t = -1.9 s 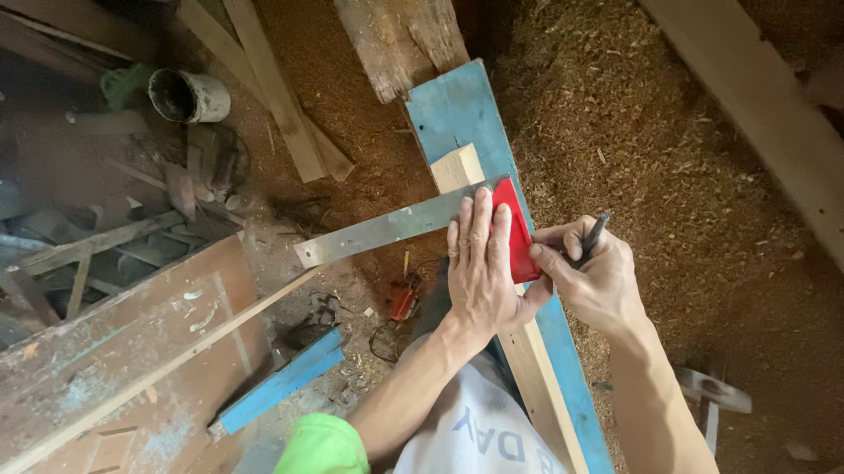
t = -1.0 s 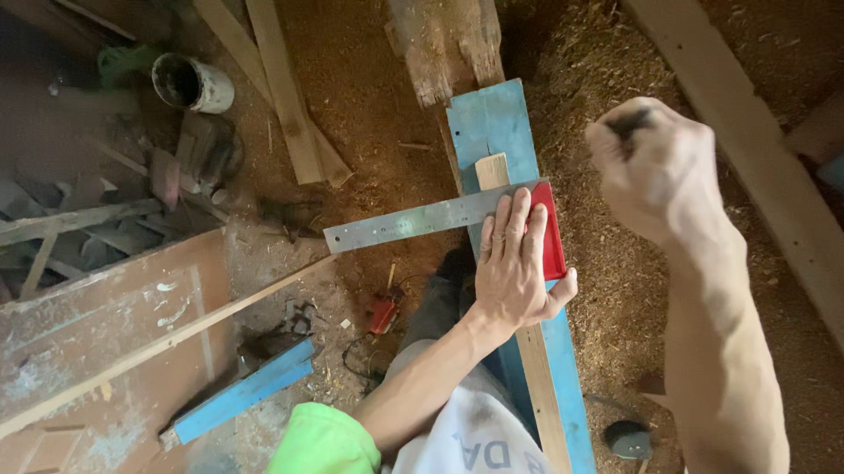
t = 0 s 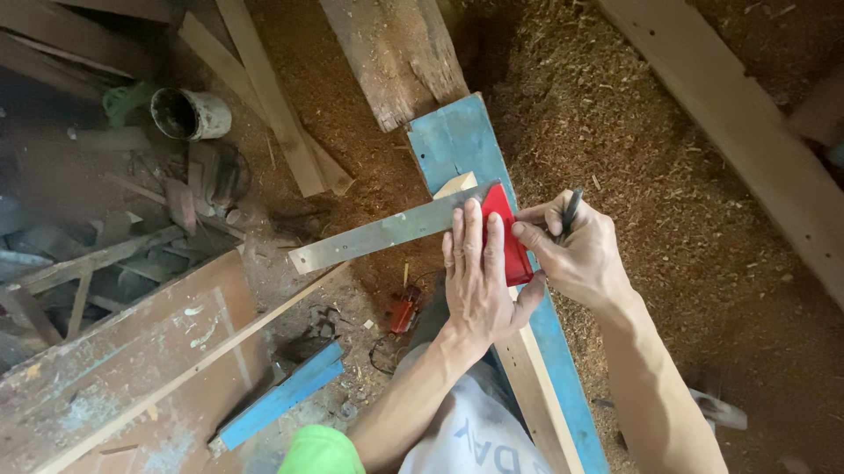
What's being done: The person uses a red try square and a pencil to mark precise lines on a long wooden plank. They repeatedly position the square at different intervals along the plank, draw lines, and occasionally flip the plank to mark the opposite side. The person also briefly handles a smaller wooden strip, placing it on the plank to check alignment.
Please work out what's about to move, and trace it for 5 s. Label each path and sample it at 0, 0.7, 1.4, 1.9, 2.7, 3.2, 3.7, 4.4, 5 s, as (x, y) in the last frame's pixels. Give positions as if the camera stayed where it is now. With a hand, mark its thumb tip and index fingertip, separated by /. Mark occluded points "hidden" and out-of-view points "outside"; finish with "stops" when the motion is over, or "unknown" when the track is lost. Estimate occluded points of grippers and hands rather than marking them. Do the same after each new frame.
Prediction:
try square with red handle: (435, 217) (444, 206) (451, 194) (449, 194) (616, 264) stops
black pencil: (570, 215) (573, 166) (504, 148) (578, 191) (632, 326) stops
long wooden plank: (527, 375) (527, 375) (527, 375) (527, 375) outside outside outside outside (592, 378)
left hand: (541, 277)/(487, 214) (538, 273)/(490, 213) (538, 273)/(493, 213) (524, 314)/(468, 272) (551, 430)/(516, 368) outside outside outside outside
right hand: (517, 228)/(560, 235) (542, 174)/(528, 173) (462, 168)/(472, 174) (515, 234)/(547, 232) outside/(605, 462) outside outside outside outside

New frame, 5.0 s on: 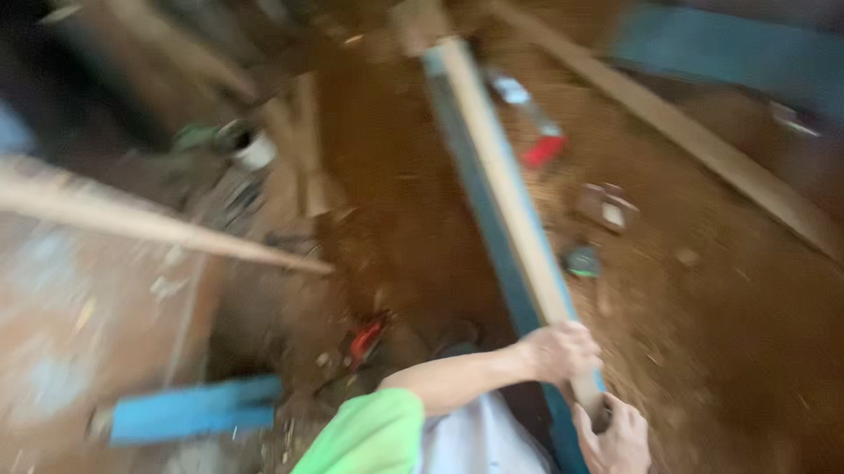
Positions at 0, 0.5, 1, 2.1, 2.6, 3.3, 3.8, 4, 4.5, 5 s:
long wooden plank: (534, 257) (516, 173) (551, 313) stops
narrow wooden strip: (119, 219) (119, 219) (31, 191) (641, 260) (547, 365) (597, 456) outside outside outside (604, 467)
left hand: (581, 375)/(584, 368) (519, 323)/(528, 315) (177, 224)/(159, 238) (496, 256)/(512, 250) (517, 340)/(535, 325) (541, 353)/(574, 343) (556, 378)/(581, 367) (557, 378)/(584, 368) (562, 395)/(590, 383) (566, 404)/(595, 391)
right hand: (578, 400)/(600, 391) (452, 322)/(458, 306) (402, 284)/(407, 272) (496, 254)/(527, 224) outside outside outside outside outside outside

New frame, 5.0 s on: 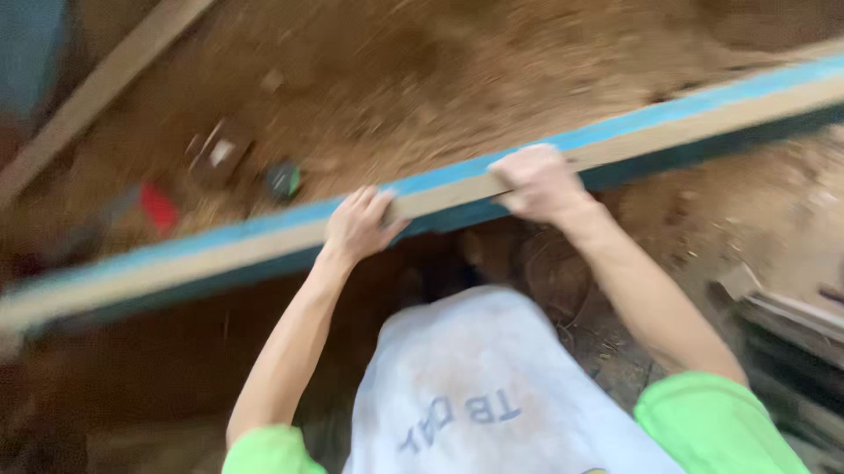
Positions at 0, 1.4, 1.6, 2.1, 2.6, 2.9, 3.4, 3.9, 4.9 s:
narrow wooden strip: (462, 192) (391, 212) (412, 206) (421, 211) (452, 199) (538, 176) (580, 161) (496, 191) (398, 207)
left hand: (404, 224)/(389, 196) (369, 221)/(360, 214) (368, 220)/(360, 214) (364, 237)/(356, 222) (372, 233)/(360, 205) (378, 230)/(369, 202) (415, 218)/(408, 190) (410, 223)/(394, 195) (390, 224)/(367, 208)
right hand: (496, 199)/(503, 180) (522, 155)/(527, 152) (506, 192)/(504, 168) (506, 208)/(495, 176) (507, 195)/(511, 180) (511, 197)/(510, 171) (507, 195)/(505, 170) (510, 199)/(518, 184) (519, 187)/(527, 164)

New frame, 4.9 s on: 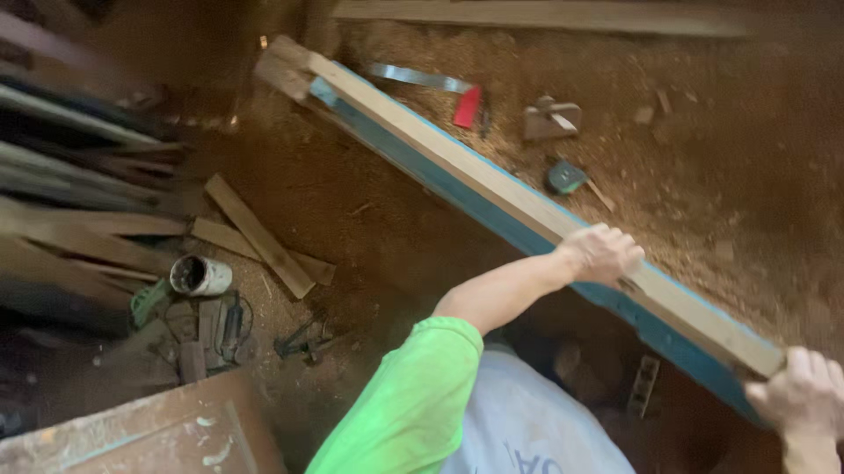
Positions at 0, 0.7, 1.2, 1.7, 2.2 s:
narrow wooden strip: (633, 279) (611, 265) (656, 291) (697, 328) (695, 321)
left hand: (628, 286)/(628, 257) (583, 258)/(568, 222) (578, 256)/(569, 220) (607, 291)/(625, 264) (614, 276)/(631, 259)
right hand: (746, 375)/(786, 369) (733, 367)/(781, 372) (740, 362)/(781, 361) (783, 404)/(789, 372) (787, 405)/(786, 369)

